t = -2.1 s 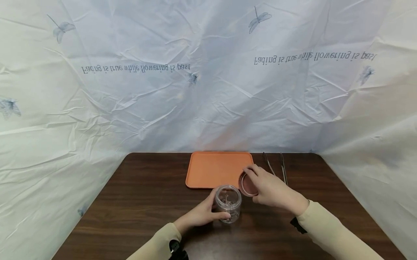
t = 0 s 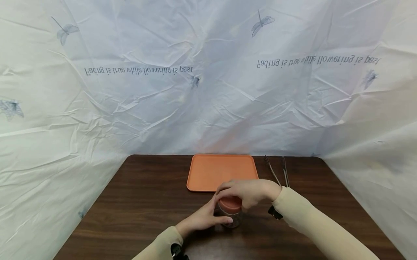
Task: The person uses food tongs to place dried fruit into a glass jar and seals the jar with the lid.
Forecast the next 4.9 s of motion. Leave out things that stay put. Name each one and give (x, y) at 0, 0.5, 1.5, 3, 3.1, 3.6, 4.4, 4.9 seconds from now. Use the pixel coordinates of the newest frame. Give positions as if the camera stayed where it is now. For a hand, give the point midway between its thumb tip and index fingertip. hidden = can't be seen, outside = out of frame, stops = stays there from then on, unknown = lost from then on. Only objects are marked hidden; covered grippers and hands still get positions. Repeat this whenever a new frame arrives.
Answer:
right hand: (232, 207) (222, 203) (232, 201) stops

